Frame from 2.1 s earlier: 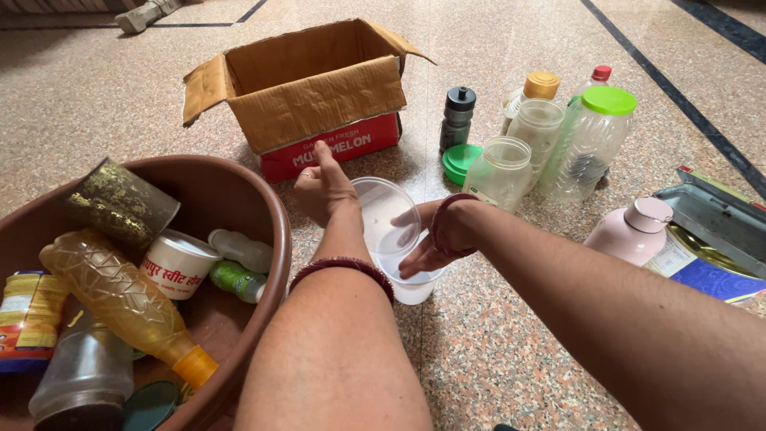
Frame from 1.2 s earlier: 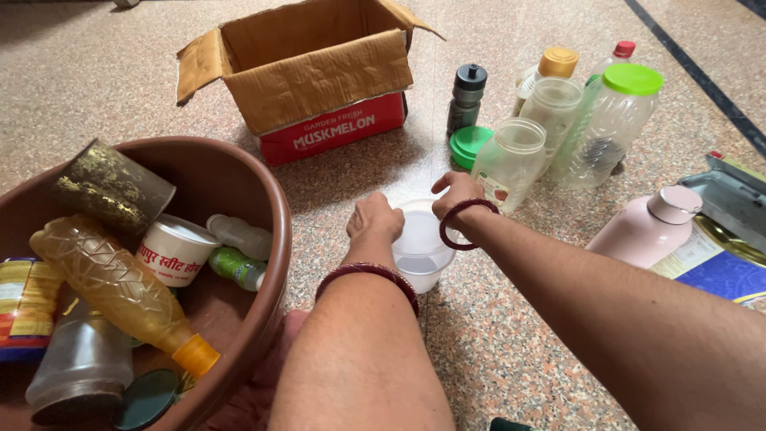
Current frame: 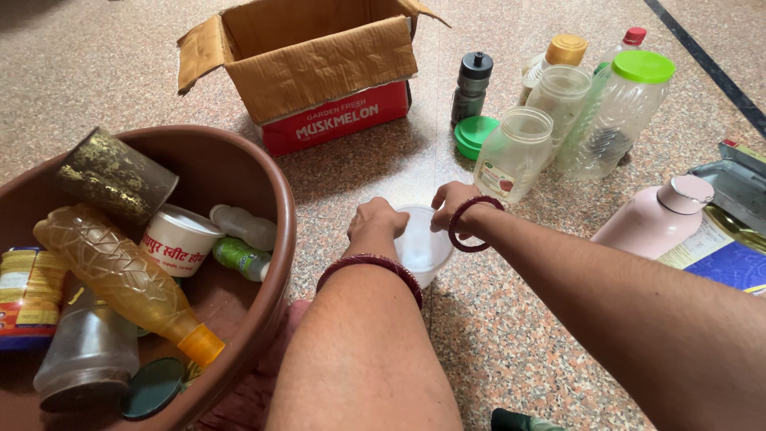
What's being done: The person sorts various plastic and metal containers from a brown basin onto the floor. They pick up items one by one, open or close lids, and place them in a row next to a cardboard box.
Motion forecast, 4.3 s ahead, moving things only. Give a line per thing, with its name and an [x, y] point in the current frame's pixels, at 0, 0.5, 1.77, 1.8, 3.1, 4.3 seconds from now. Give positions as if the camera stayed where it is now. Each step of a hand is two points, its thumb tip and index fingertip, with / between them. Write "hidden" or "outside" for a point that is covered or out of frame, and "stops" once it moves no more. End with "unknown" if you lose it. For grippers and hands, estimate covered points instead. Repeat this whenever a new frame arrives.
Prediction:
translucent white plastic tub: [423, 251] [417, 247] [414, 237] [413, 237] [412, 229] [479, 215]
clear round plastic lid: [419, 237] [418, 232] [410, 230] [409, 230] [409, 223] [478, 201]
left hand: [401, 219]/[387, 219] [384, 216]/[374, 206] [397, 200]/[404, 213] [395, 199]/[404, 214] [389, 188]/[398, 208] [454, 195]/[444, 204]
right hand: [433, 230]/[437, 210] [409, 251]/[421, 193] [403, 273]/[401, 193] [403, 274]/[401, 194] [401, 265]/[399, 189] [460, 232]/[482, 165]

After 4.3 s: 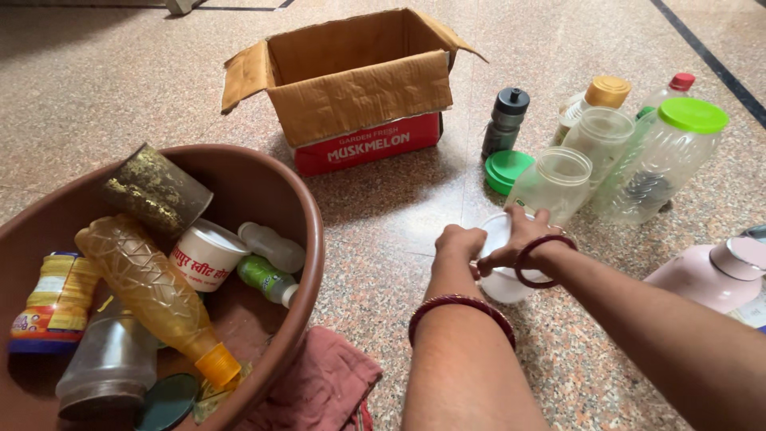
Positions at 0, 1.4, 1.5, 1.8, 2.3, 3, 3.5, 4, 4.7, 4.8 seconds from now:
translucent white plastic tub: [507, 263] [559, 245] [556, 245] [550, 240] [580, 226] [590, 224] [596, 212] [599, 210] [607, 211] [607, 211]
clear round plastic lid: [505, 244] hidden hidden [550, 210] [587, 207] [597, 204] [605, 196] [605, 194] [614, 199] [614, 199]
left hand: [480, 236]/[469, 244] [560, 213]/[555, 184] [564, 210]/[553, 184] [558, 210]/[542, 184] [582, 206]/[565, 206] [587, 208]/[570, 203] [607, 201]/[577, 194] [592, 193]/[567, 202] [473, 218]/[476, 217] [465, 214]/[466, 217]
right hand: [485, 275]/[511, 207] [570, 193]/[596, 214] [568, 195]/[591, 215] [564, 191]/[584, 211] [563, 222]/[614, 184] [582, 215]/[597, 202] [590, 213]/[605, 202] [568, 212]/[588, 205] [492, 198]/[505, 205] [474, 197]/[487, 202]

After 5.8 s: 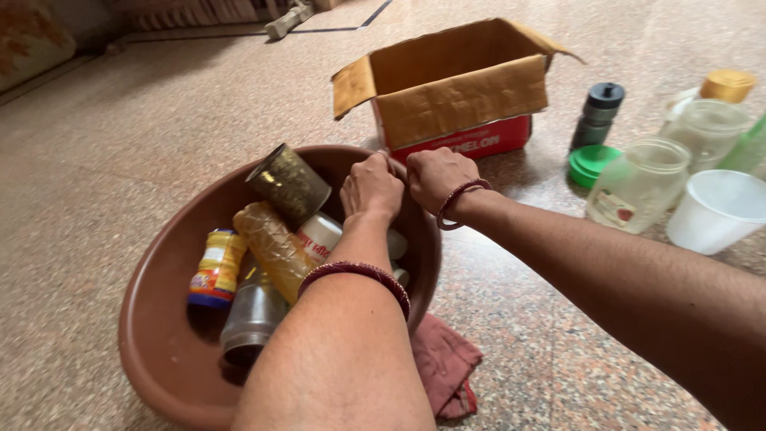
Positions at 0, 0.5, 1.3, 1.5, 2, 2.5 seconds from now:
tarnished metal tin can: [288, 183] [273, 170] [290, 179] [293, 175] [314, 170] [390, 167]
left hand: [386, 173]/[389, 173] [315, 187]/[288, 151] [289, 195]/[275, 160] [307, 197]/[300, 167] [335, 184]/[327, 164] [394, 105]/[385, 124]
right hand: [414, 169]/[415, 178] [345, 189]/[339, 177] [315, 205]/[308, 157] [307, 205]/[313, 156] [331, 219]/[337, 137] [366, 175]/[387, 106]

